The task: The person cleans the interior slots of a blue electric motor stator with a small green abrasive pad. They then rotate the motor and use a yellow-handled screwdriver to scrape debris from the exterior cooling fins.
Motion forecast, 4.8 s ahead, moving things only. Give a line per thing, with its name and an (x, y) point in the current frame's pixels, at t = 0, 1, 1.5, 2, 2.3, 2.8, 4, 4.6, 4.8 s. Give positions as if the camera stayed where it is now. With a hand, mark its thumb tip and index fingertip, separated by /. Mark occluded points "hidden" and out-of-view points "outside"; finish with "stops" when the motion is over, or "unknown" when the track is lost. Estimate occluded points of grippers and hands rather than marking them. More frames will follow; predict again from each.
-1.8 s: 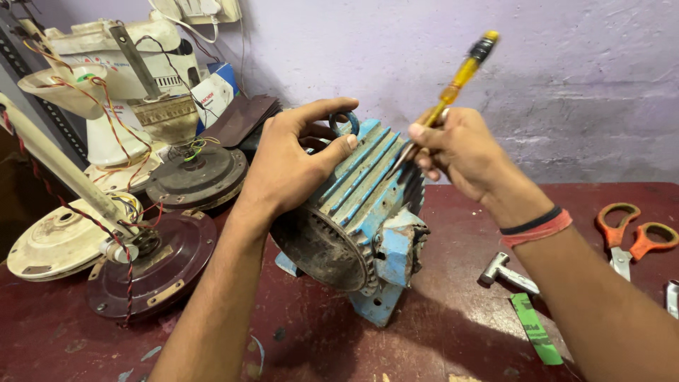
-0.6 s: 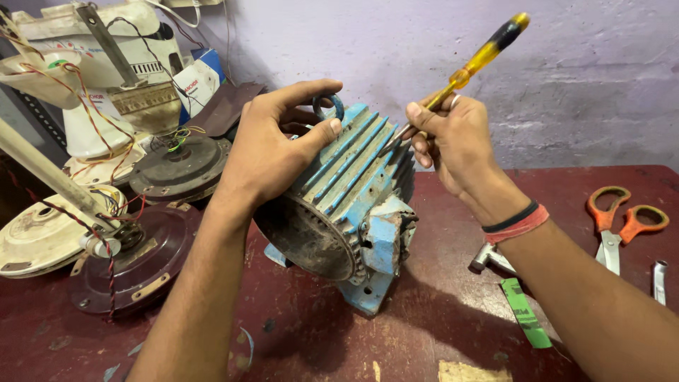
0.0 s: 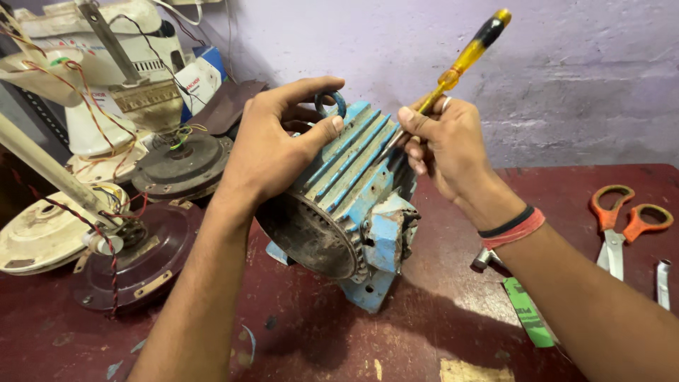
yellow-handled screwdriver: (443, 85) (447, 86) (434, 92) (439, 96) (439, 90) (440, 76) (417, 81) (419, 80) (433, 81)
right hand: (412, 107)/(418, 117) (402, 112)/(409, 123) (401, 114)/(403, 124) (401, 118)/(402, 127) (397, 111)/(400, 122) (392, 120)/(393, 127) (383, 134)/(381, 140) (383, 136)/(381, 140) (389, 132)/(386, 137)

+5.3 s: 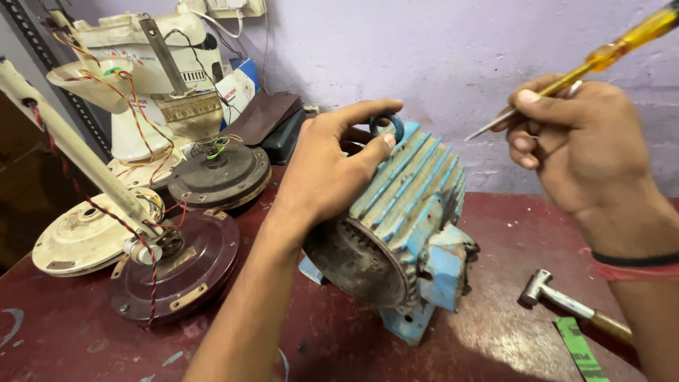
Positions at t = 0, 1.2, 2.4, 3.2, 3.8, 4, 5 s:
yellow-handled screwdriver: (586, 67) (505, 96) (519, 90) (505, 96) (505, 101) (488, 111) (491, 114)
right hand: (529, 93)/(519, 103) (459, 125)/(450, 138) (469, 112)/(474, 124) (469, 109)/(472, 121) (472, 123)/(472, 137) (470, 124)/(469, 138) (462, 134)/(456, 143)

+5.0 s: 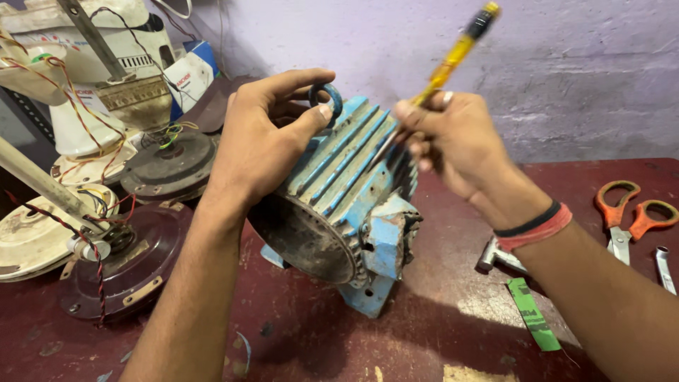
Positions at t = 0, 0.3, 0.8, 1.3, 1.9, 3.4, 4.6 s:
yellow-handled screwdriver: (436, 84) (444, 87) (467, 68) (440, 91) (426, 93) (528, 35) (422, 217)
right hand: (409, 106)/(406, 116) (409, 99)/(407, 112) (419, 98)/(420, 108) (398, 118)/(397, 130) (398, 115)/(395, 126) (521, 26)/(494, 55) (389, 181)/(395, 172)

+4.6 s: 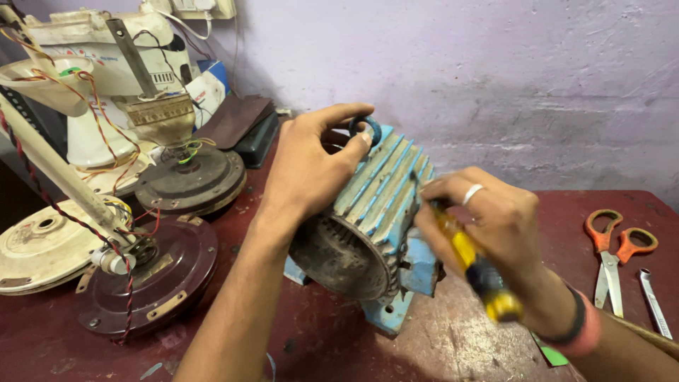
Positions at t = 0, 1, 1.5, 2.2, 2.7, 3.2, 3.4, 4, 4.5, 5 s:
yellow-handled screwdriver: (454, 236) (501, 98) (463, 92) (454, 99) (458, 105) (462, 106) (453, 110) (455, 103) (476, 105) (478, 105)
right hand: (423, 202)/(429, 194) (458, 126)/(457, 121) (445, 103)/(445, 110) (439, 114)/(440, 117) (441, 116)/(444, 120) (437, 123)/(442, 126) (436, 126)/(441, 128) (439, 119)/(444, 121) (459, 109)/(454, 113) (462, 111)/(459, 112)

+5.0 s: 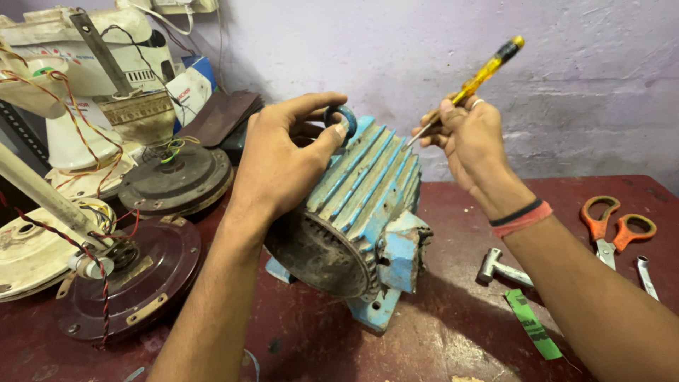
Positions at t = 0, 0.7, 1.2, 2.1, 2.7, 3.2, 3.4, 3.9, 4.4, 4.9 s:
yellow-handled screwdriver: (466, 91) (465, 94) (468, 87) (437, 118) (454, 104) (451, 104) (448, 95) (440, 102) (447, 98) (436, 89)
right hand: (449, 98)/(447, 99) (444, 101)/(443, 101) (445, 101)/(444, 101) (431, 132)/(428, 126) (435, 120)/(435, 118) (432, 119)/(433, 116) (428, 117)/(431, 114) (424, 117)/(424, 121) (424, 112)/(426, 112) (420, 114)/(425, 107)

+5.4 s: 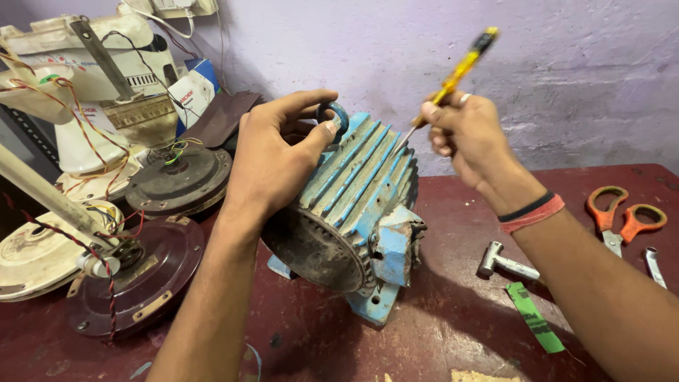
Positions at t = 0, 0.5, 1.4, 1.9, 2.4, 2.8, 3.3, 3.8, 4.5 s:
yellow-handled screwdriver: (446, 90) (462, 79) (451, 71) (444, 79) (443, 79) (444, 72) (440, 78) (452, 73) (500, 61)
right hand: (427, 102)/(426, 102) (439, 96)/(441, 95) (433, 88)/(433, 86) (429, 90)/(436, 90) (425, 90)/(431, 86) (424, 96)/(430, 90) (424, 96)/(427, 91) (420, 96)/(426, 92) (472, 74)/(481, 72)

